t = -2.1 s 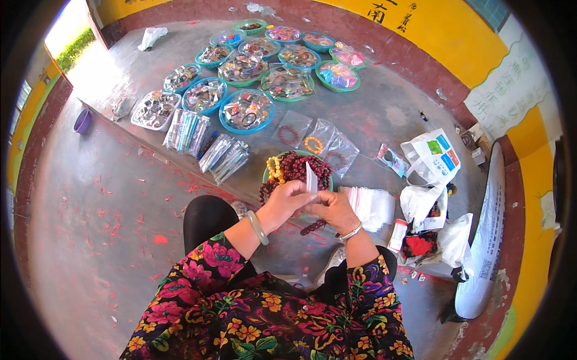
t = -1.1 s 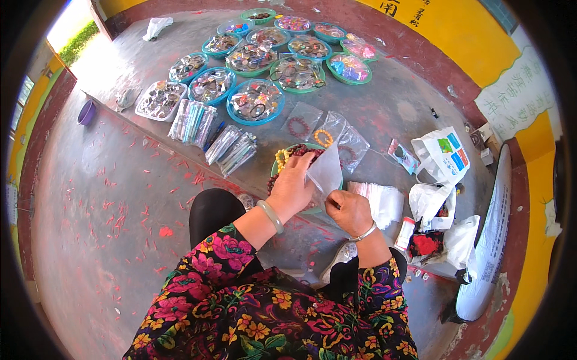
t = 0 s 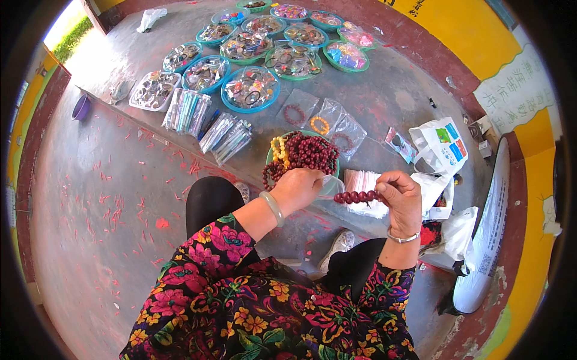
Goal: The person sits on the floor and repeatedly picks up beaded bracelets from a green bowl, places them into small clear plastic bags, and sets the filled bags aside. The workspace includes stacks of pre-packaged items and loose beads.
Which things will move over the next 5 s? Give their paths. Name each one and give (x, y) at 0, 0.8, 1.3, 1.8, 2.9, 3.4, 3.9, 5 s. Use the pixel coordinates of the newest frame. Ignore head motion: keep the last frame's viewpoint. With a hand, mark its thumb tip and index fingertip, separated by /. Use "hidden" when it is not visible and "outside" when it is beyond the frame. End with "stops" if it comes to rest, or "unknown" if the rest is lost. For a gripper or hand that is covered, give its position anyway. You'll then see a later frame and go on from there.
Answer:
clear plastic zip bag: (330, 187) (334, 190) (330, 179) (330, 181) (340, 153) (335, 135) (299, 102) (298, 103)
dark red bead bracelet: (357, 196) (335, 193) (333, 185) hidden (333, 186) (332, 146) (293, 110) (293, 110)
left hand: (321, 180)/(318, 182) (330, 182)/(334, 179) (323, 169)/(330, 172) (322, 168)/(325, 168) (318, 172)/(319, 175) (305, 171)/(302, 165) (308, 185)/(309, 181) (305, 155)/(306, 171)
right hand: (376, 186)/(378, 181) (347, 179)/(344, 179) (346, 192)/(345, 187) (357, 184)/(356, 186) (343, 179)/(338, 170) (350, 144)/(348, 142) (317, 106)/(316, 108) (376, 195)/(380, 196)

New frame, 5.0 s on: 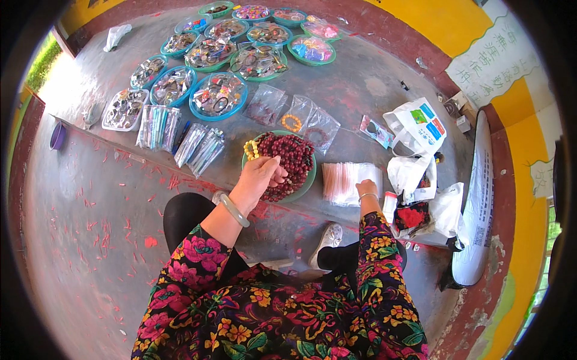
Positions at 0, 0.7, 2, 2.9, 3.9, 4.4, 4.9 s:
clear plastic zip bag: hidden (361, 180) (288, 143) (285, 150) (290, 171) (292, 174) (297, 166)
left hand: (277, 156)/(280, 172) (284, 163)/(287, 177) (291, 164)/(292, 161) (282, 161)/(283, 163) (281, 173)/(282, 158) (273, 169)/(282, 161) (283, 165)/(286, 158)
right hand: (357, 184)/(362, 185) (356, 191)/(357, 194) (298, 166)/(302, 166) (305, 157)/(305, 159) (307, 171)/(309, 172) (313, 166)/(316, 163) (314, 154)/(317, 151)

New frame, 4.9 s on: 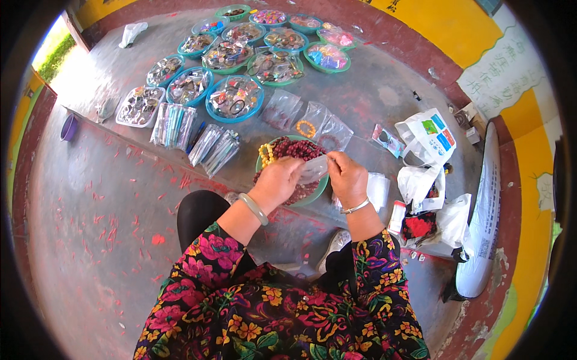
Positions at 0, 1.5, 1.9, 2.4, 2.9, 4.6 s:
clear plastic zip bag: (312, 171) (312, 184) (310, 185) (309, 185) (309, 186) (303, 171)
dark red bead bracelet: hidden (326, 171) (318, 178) (312, 181) (314, 177) (306, 164)
left hand: (298, 170)/(302, 163) (302, 174)/(302, 177) (307, 173)/(307, 177) (304, 181)/(304, 180) (304, 179)/(307, 178) (289, 151)/(305, 152)
right hand: (330, 160)/(332, 157) (346, 168)/(347, 157) (335, 178)/(334, 169) (329, 178)/(332, 175) (328, 177)/(334, 173) (336, 165)/(334, 164)

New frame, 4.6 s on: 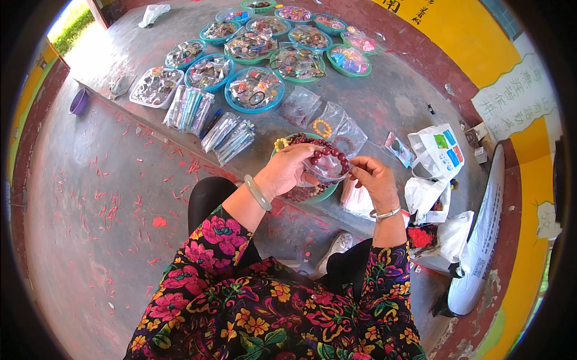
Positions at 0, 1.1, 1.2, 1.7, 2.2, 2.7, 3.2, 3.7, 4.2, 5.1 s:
clear plastic zip bag: (325, 168) (350, 166) (351, 165) (341, 142) (354, 137) (338, 112) (328, 118) stops
dark red bead bracelet: (330, 162) (340, 188) (341, 184) (339, 172) (350, 152) (333, 119) (321, 125) stops
left hand: (311, 147)/(326, 150) (331, 173)/(346, 162) (335, 193)/(346, 174) (329, 168)/(336, 162) (318, 170)/(320, 166) (326, 185)/(329, 182) (323, 180)/(325, 181) (321, 165)/(324, 175) stops
right hand: (354, 167)/(351, 166) (392, 153)/(385, 154) (394, 152)/(386, 152) (365, 163)/(359, 159) (365, 148)/(362, 146) (345, 120)/(344, 122) (387, 170)/(384, 170) (364, 194)/(371, 196) (368, 198)/(368, 202) (359, 202)/(359, 200)

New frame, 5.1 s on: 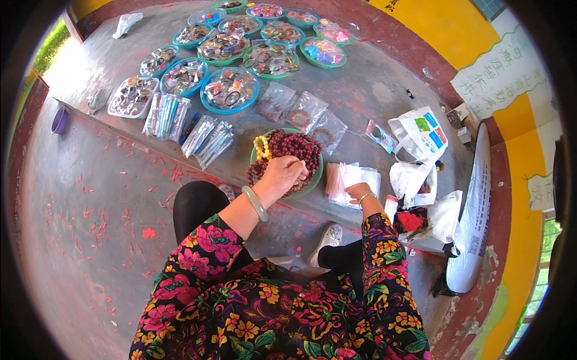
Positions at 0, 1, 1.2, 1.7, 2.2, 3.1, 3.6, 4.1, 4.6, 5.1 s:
clear plastic zip bag: (362, 177) (358, 182) (360, 182) (340, 152) (305, 140) (299, 144) (311, 142) (307, 160) (303, 152) (293, 149)
right hand: (345, 192)/(345, 190) (349, 189)/(355, 192) (354, 189)/(358, 192) (333, 171)/(333, 172) (313, 173)/(315, 165) (324, 166)/(320, 166) (313, 174)/(313, 173) (323, 172)/(323, 173) (324, 166)/(327, 158) (311, 152)/(314, 145)

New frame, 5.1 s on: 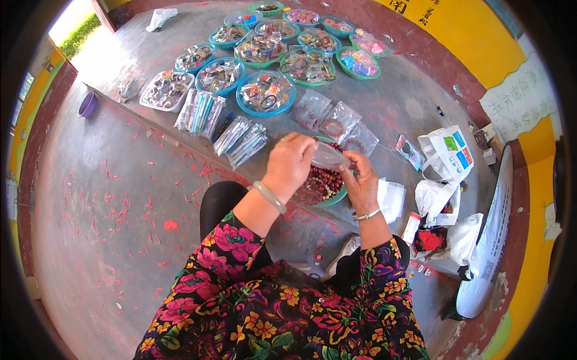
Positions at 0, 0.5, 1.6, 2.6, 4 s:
clear plastic zip bag: (328, 158) (310, 138) (334, 178) (336, 184) (378, 164)
dark red bead bracelet: hidden hidden (358, 168) hidden (374, 177)
left hand: (313, 145)/(312, 143) (293, 133)/(291, 132) (323, 167)/(320, 168) (331, 172)/(331, 171) (330, 177)/(326, 172)
right hand: (345, 163)/(349, 156) (325, 184)/(331, 178) (373, 174)/(375, 164) (360, 181)/(356, 168) (382, 169)/(379, 168)

